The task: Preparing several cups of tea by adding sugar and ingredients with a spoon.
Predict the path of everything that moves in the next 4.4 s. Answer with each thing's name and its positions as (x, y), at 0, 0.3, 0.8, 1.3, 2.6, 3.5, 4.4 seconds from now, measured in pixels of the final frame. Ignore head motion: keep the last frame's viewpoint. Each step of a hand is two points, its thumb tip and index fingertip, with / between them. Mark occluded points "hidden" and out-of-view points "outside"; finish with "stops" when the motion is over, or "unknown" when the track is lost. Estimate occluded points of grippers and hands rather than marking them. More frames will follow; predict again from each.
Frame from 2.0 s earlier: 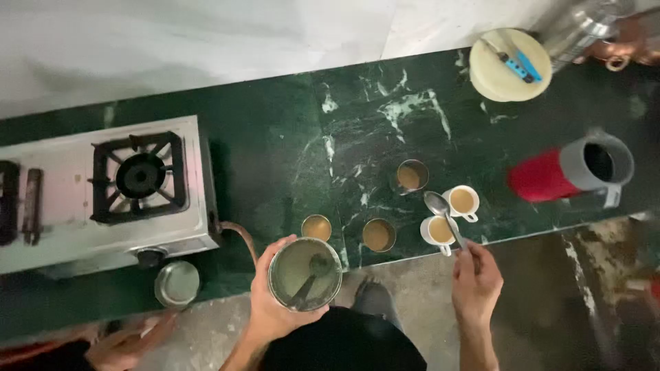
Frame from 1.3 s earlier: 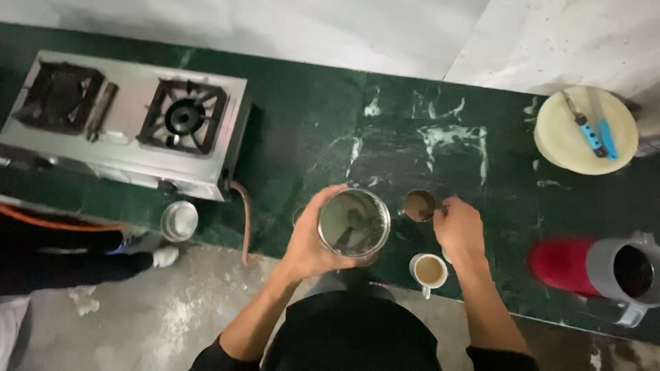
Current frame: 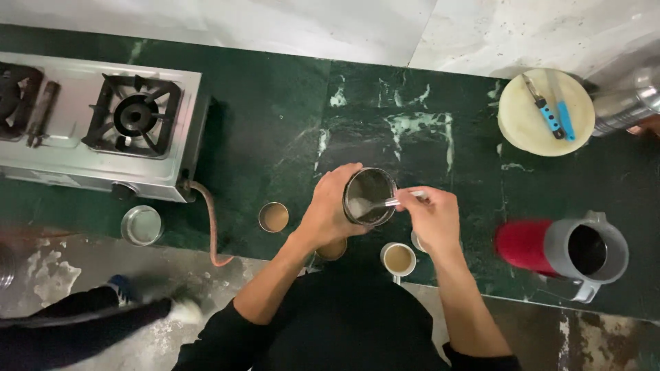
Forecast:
steel sugar canister: (369, 197) (366, 194) (337, 187) (330, 189) (297, 216) (262, 237) (286, 238)
small steel sugar spoon: (384, 203) (397, 195) (415, 198) (411, 199) (335, 219) (347, 244) (306, 233)
left hand: (368, 228)/(359, 167) (365, 226)/(354, 165) (345, 216)/(323, 162) (338, 219)/(313, 162) (307, 250)/(272, 195) (280, 265)/(232, 218) (297, 267)/(262, 218)
right hand: (399, 194)/(398, 196) (422, 190)/(420, 190) (440, 194)/(438, 193) (427, 195)/(430, 195) (357, 205)/(356, 204) (357, 248)/(358, 245) (312, 224)/(314, 224)

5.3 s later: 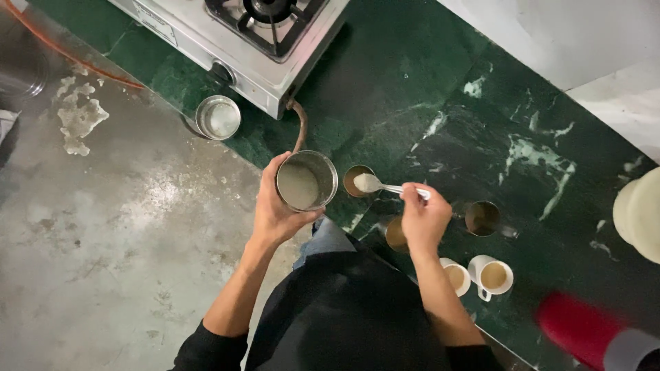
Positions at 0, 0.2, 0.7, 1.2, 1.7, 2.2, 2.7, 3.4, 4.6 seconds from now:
steel sugar canister: (306, 181) (306, 181) (330, 193) (409, 251) (450, 284) (394, 276) (406, 284) (450, 305) (409, 286)
small steel sugar spoon: (388, 188) (371, 183) (390, 204) (414, 256) (501, 308) (472, 296) (488, 305) (453, 303) (517, 298)
left hand: (320, 211)/(285, 154) (318, 211)/(283, 153) (327, 226)/(313, 160) (393, 282)/(405, 217) (442, 321)/(443, 247) (398, 308)/(383, 242) (403, 313)/(395, 245) (426, 334)/(453, 273) (404, 319)/(400, 249)
right hand: (407, 186)/(407, 186) (376, 188)/(378, 191) (422, 213)/(421, 211) (438, 256)/(436, 252) (544, 322)/(540, 315) (494, 306)/(493, 305) (513, 320)/(511, 318) (479, 307)/(477, 301) (527, 313)/(522, 316)

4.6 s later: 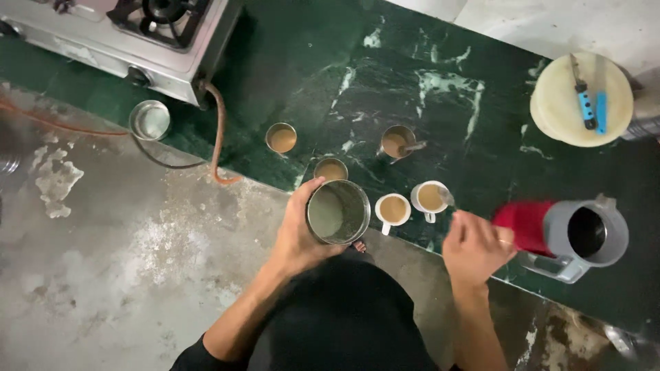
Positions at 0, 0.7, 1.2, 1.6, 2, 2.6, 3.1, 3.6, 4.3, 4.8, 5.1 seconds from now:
steel sugar canister: (337, 212) (311, 223) (135, 201) (31, 182) outside outside outside outside outside outside hidden
round steel lid: (150, 121) (150, 121) (150, 121) (76, 120) outside outside outside outside outside outside hidden
small steel sugar spoon: (451, 203) (322, 217) (172, 196) (86, 179) outside hidden hidden hidden hidden hidden hidden
left hand: (343, 246)/(316, 179) (331, 258)/(301, 191) (196, 218)/(139, 191) (109, 200)/(53, 174) (28, 181)/outside outside outside outside outside outside outside
right hand: (461, 213)/(459, 218) (378, 217)/(394, 176) (251, 181)/(257, 155) (161, 151)/(151, 121) outside/(6, 106) outside outside outside outside outside outside

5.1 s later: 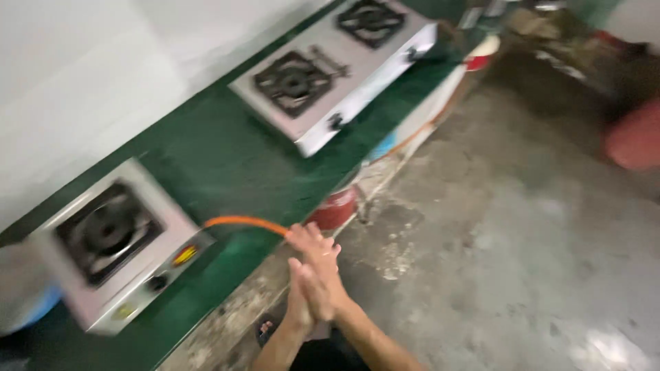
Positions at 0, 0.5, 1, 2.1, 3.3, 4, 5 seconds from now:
left hand: (290, 264)/(326, 251) (509, 190)/(504, 168) (575, 84)/(576, 94) outside outside stops
right hand: (295, 270)/(287, 240) (565, 173)/(521, 154) (561, 111)/(549, 113) outside outside stops

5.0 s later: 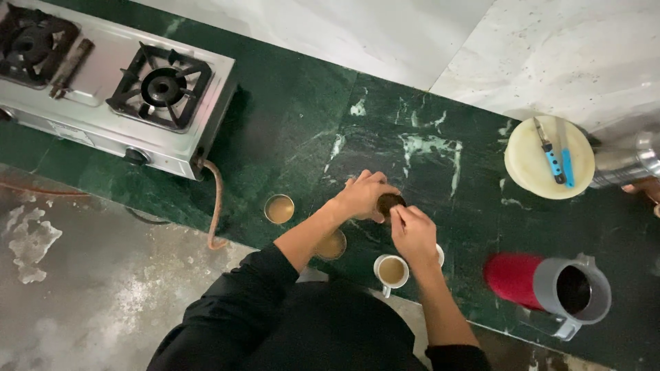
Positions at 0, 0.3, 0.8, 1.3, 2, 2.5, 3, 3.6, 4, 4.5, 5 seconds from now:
long steel spoon: hidden (397, 208) (397, 210) (398, 212) (395, 211) (395, 211) (395, 212) (393, 215) (392, 218) (391, 222) (401, 222)
left hand: (378, 222)/(397, 193) (378, 223)/(397, 193) (383, 221)/(397, 194) (378, 224)/(397, 194) (377, 223)/(396, 193) (379, 223)/(396, 192) (378, 223)/(398, 194) (380, 224)/(399, 195) (379, 224)/(398, 194) (378, 223)/(399, 193) (338, 215)/(336, 193)
right hand: (393, 211)/(394, 210) (396, 212)/(396, 212) (394, 209)/(394, 206) (403, 210)/(402, 211) (400, 209)/(401, 211) (394, 210)/(395, 209) (401, 211)/(402, 213) (400, 207)/(401, 206) (402, 212)/(403, 212) (402, 218)/(404, 218) (450, 232)/(446, 229)

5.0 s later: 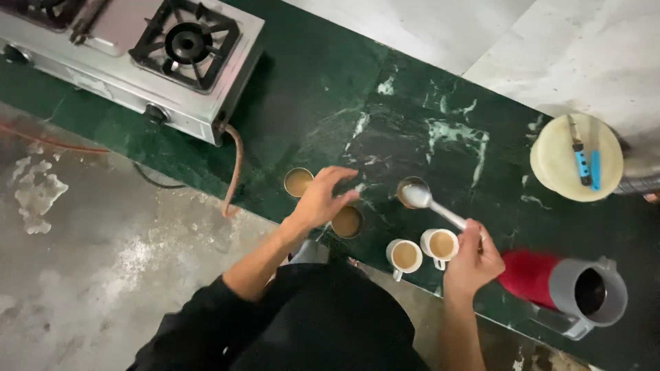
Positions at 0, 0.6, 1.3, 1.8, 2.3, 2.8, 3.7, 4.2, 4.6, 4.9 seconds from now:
long steel spoon: (439, 209) (345, 224) (347, 224) hidden hidden hidden (358, 228) hidden hidden hidden
left hand: (357, 196)/(357, 174) (349, 245)/(347, 193) (347, 244)/(345, 191) (349, 241)/(345, 191) (346, 242)/(343, 191) (349, 242)/(345, 190) (351, 246)/(346, 192) (355, 240)/(348, 190) (355, 242)/(348, 191) (356, 236)/(348, 187)
right hand: (471, 225)/(467, 221) (345, 232)/(345, 230) (352, 227)/(352, 227) (348, 222)/(349, 220) (353, 223)/(354, 222) (348, 222)/(351, 223) (361, 226)/(365, 229) (353, 223)/(355, 226) (353, 221)/(354, 221) (352, 220)/(353, 220)

